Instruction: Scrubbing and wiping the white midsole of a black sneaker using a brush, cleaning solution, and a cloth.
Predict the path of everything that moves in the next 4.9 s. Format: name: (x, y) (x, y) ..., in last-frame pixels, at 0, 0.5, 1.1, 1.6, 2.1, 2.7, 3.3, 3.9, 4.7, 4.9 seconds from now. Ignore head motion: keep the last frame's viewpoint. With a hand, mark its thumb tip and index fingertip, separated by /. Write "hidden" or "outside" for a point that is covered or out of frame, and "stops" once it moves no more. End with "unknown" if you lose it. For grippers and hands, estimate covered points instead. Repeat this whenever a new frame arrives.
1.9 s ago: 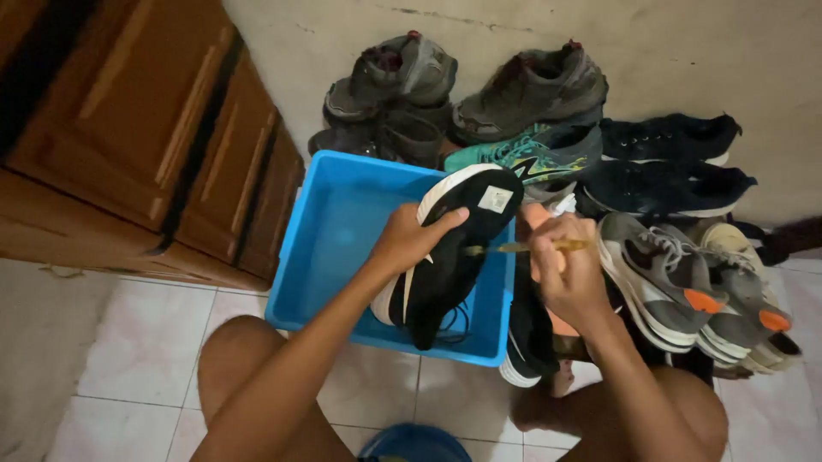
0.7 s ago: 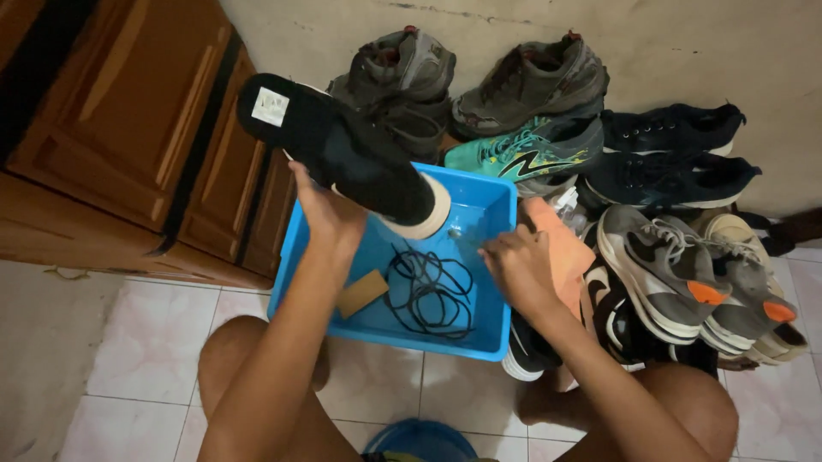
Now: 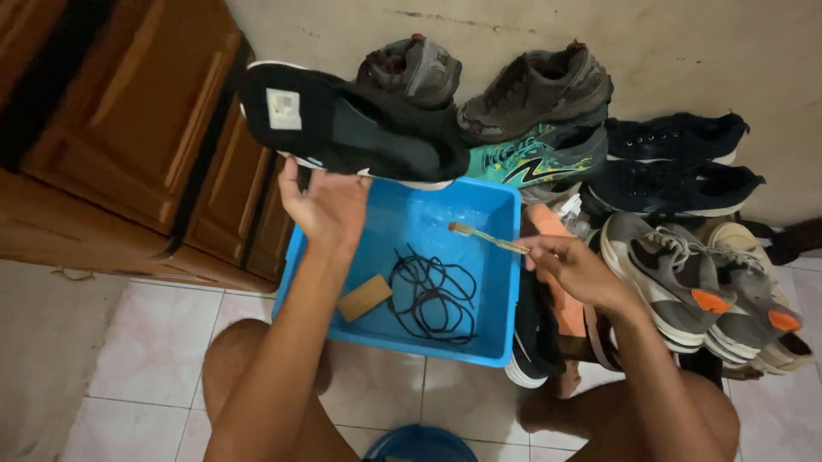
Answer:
black sneaker with white midsole: (353, 126) (353, 132) (401, 166) (429, 202) (414, 197) (446, 209) (452, 205) (449, 205) (437, 203) (443, 207)
yellowish toothbrush: (503, 243) (489, 270) (536, 211) (515, 244) (527, 212) (516, 251) (517, 262) (520, 267) (519, 265) (513, 273)
left hand: (288, 159)/(320, 138) (293, 164)/(318, 138) (338, 189)/(359, 163) (338, 211)/(368, 179) (345, 210)/(385, 181) (397, 229)/(426, 176) (405, 207)/(431, 197) (402, 211)/(424, 193) (393, 192)/(429, 208) (390, 194)/(421, 228)
right hand: (538, 254)/(515, 247) (519, 278)/(503, 273) (511, 235)/(510, 255) (501, 249)/(499, 241) (534, 236)/(527, 245) (530, 256)/(539, 260) (527, 267)/(535, 265) (535, 272)/(544, 274) (529, 273)/(535, 276) (508, 275)/(518, 287)

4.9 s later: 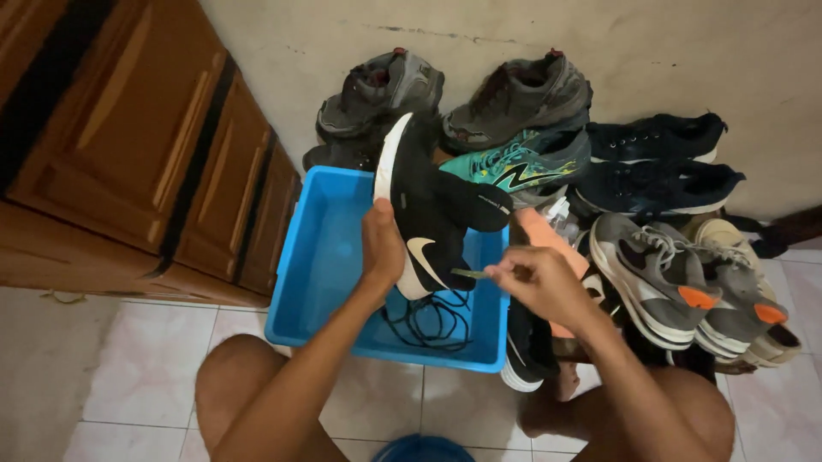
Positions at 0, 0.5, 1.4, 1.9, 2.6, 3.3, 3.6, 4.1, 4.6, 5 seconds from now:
black sneaker with white midsole: (425, 210) (420, 210) (411, 204) (421, 207) (423, 211) (427, 217) (432, 221) (449, 229) (451, 233) (435, 220)
yellowish toothbrush: (496, 273) (497, 272) (489, 269) (506, 260) (494, 268) (508, 250) (506, 252) stops
left hand: (371, 200)/(405, 232) (374, 198)/(414, 197) (376, 206)/(385, 191) (372, 211)/(400, 198) (381, 211)/(401, 201) (382, 220)/(407, 209) (394, 216)/(415, 203) (402, 231)/(427, 225) (419, 233)/(440, 223) (393, 225)/(412, 224)
right hand: (491, 276)/(501, 287) (496, 272)/(501, 286) (487, 267)/(494, 284) (512, 260)/(519, 274) (494, 268)/(498, 279) (521, 251)/(524, 267) (513, 250)/(516, 269) (516, 252)/(521, 272) (507, 248)/(513, 279) (513, 254)/(520, 275)

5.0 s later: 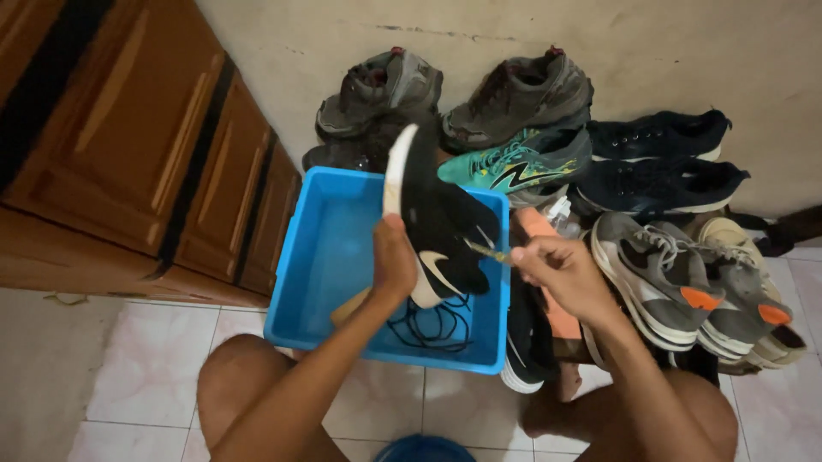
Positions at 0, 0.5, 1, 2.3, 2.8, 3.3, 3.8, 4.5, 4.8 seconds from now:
black sneaker with white midsole: (434, 221) (441, 229) (437, 230) (407, 216) (404, 215) (417, 222) (403, 216) (405, 221) (413, 225)
yellowish toothbrush: (507, 258) (504, 259) (499, 254) (497, 258) (499, 259) (487, 271) stops
left hand: (392, 226)/(411, 225) (407, 232)/(425, 230) (389, 232)/(418, 231) (363, 214)/(359, 194) (374, 209)/(362, 196) (373, 220)/(387, 194) (364, 211)/(359, 193) (368, 211)/(365, 196) (374, 212)/(371, 196)
right hand: (512, 255)/(519, 275) (507, 255)/(513, 276) (506, 250)/(512, 274) (503, 258)/(508, 273) (502, 260)/(510, 275) (480, 272)/(486, 282) (482, 276)/(494, 286) (488, 276)/(500, 288) (488, 271)/(496, 287)

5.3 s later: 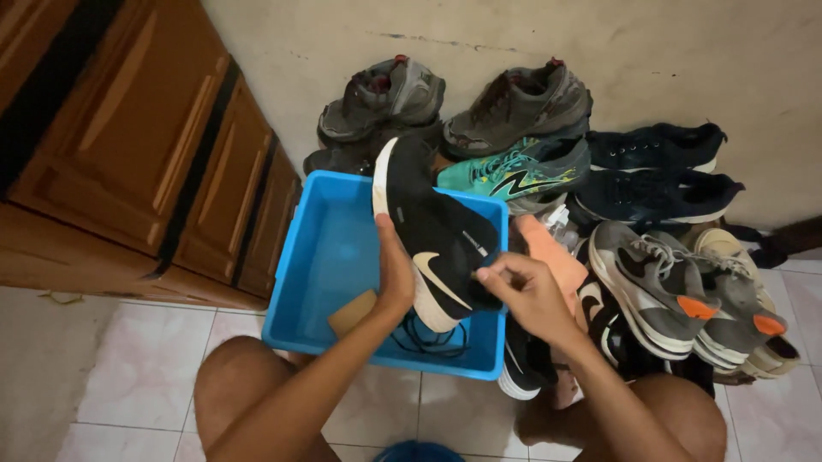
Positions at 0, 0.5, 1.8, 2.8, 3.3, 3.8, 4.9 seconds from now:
black sneaker with white midsole: (430, 234) (439, 233) (437, 228) (418, 223) (418, 225) (419, 229) (425, 237)
yellowish toothbrush: (483, 273) (496, 260) (509, 268) (505, 283) (513, 271) (509, 275) (511, 280)
left hand: (394, 218)/(392, 202) (407, 218)/(402, 202) (391, 222)/(419, 211) (377, 213)/(377, 195) (387, 210)/(379, 196) (388, 213)/(381, 199) (371, 223)/(378, 214)
right hand: (479, 277)/(484, 290) (487, 264)/(496, 283) (514, 268)/(522, 285) (502, 284)/(517, 294) (522, 274)/(530, 286) (510, 278)/(521, 287) (517, 282)/(528, 290)

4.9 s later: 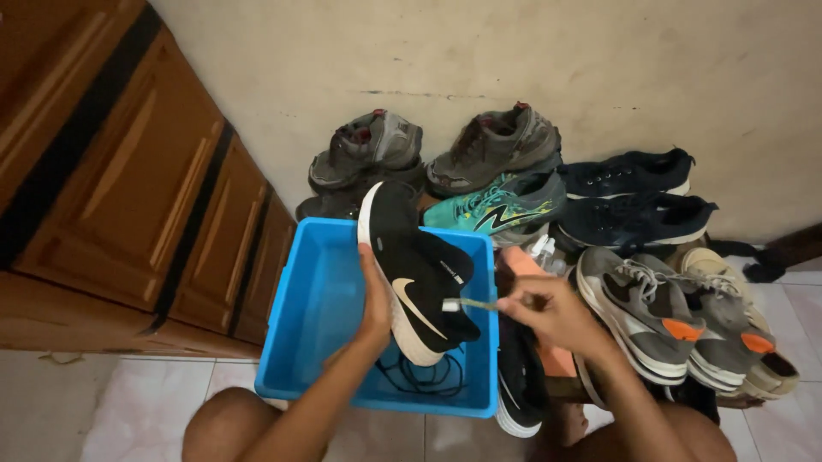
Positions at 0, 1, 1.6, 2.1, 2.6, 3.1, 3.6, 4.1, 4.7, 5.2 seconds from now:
black sneaker with white midsole: (410, 271) (461, 323) (485, 315) (457, 311) (442, 289) (371, 251) (436, 249) (458, 307) (420, 243) (406, 244)
yellowish toothbrush: (493, 305) (548, 229) (563, 226) (536, 229) (497, 261) (510, 255) (551, 231) (543, 236) (484, 295) (448, 295)
left hand: (357, 262)/(364, 252) (440, 249)/(447, 275) (479, 341)/(460, 264) (453, 305)/(450, 264) (434, 273)/(402, 262) (298, 235)/(338, 226) (351, 235)/(314, 232) (422, 322)/(404, 280) (401, 284)/(374, 255) (390, 277)/(366, 262)
right hand: (499, 308)/(511, 314) (538, 243)/(526, 268) (550, 239)/(539, 253) (526, 239)/(521, 258) (455, 322)/(486, 303) (497, 278)/(482, 291) (513, 250)/(521, 260) (522, 261)/(541, 275) (497, 310)/(496, 309) (462, 307)/(450, 301)

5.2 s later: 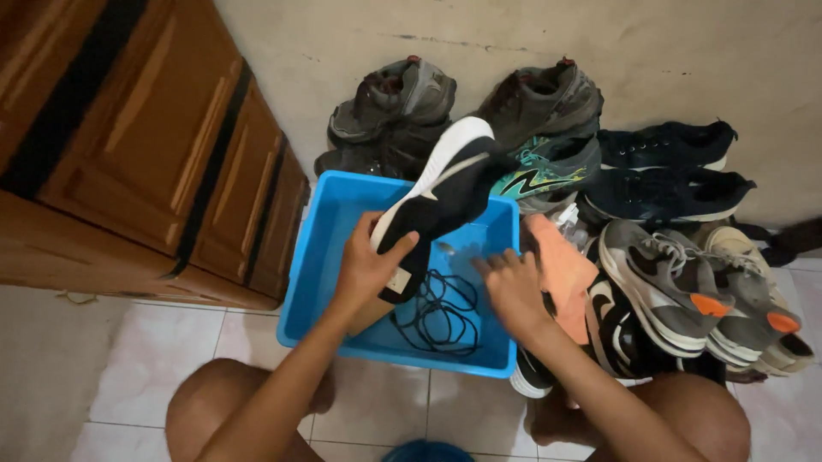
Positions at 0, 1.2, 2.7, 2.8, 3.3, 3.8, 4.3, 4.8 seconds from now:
black sneaker with white midsole: (437, 203) (425, 171) (491, 218) (493, 218) (494, 225) (497, 228) (488, 225) (490, 234)
yellowish toothbrush: (471, 259) (499, 253) (540, 239) (545, 234) (517, 254) (528, 256) (553, 227) (523, 253)
left hand: (419, 236)/(393, 219) (397, 247)/(401, 231) (460, 276)/(456, 211) (462, 275)/(456, 212) (467, 279)/(456, 221) (461, 275)/(447, 234) (458, 264)/(440, 232) (460, 269)/(446, 239)
right hand: (486, 272)/(473, 266) (523, 257)/(513, 249) (543, 243)/(551, 243) (552, 237)/(563, 239) (520, 256)/(531, 259) (532, 252)/(547, 258) (571, 224)/(585, 229) (532, 249)/(543, 251)

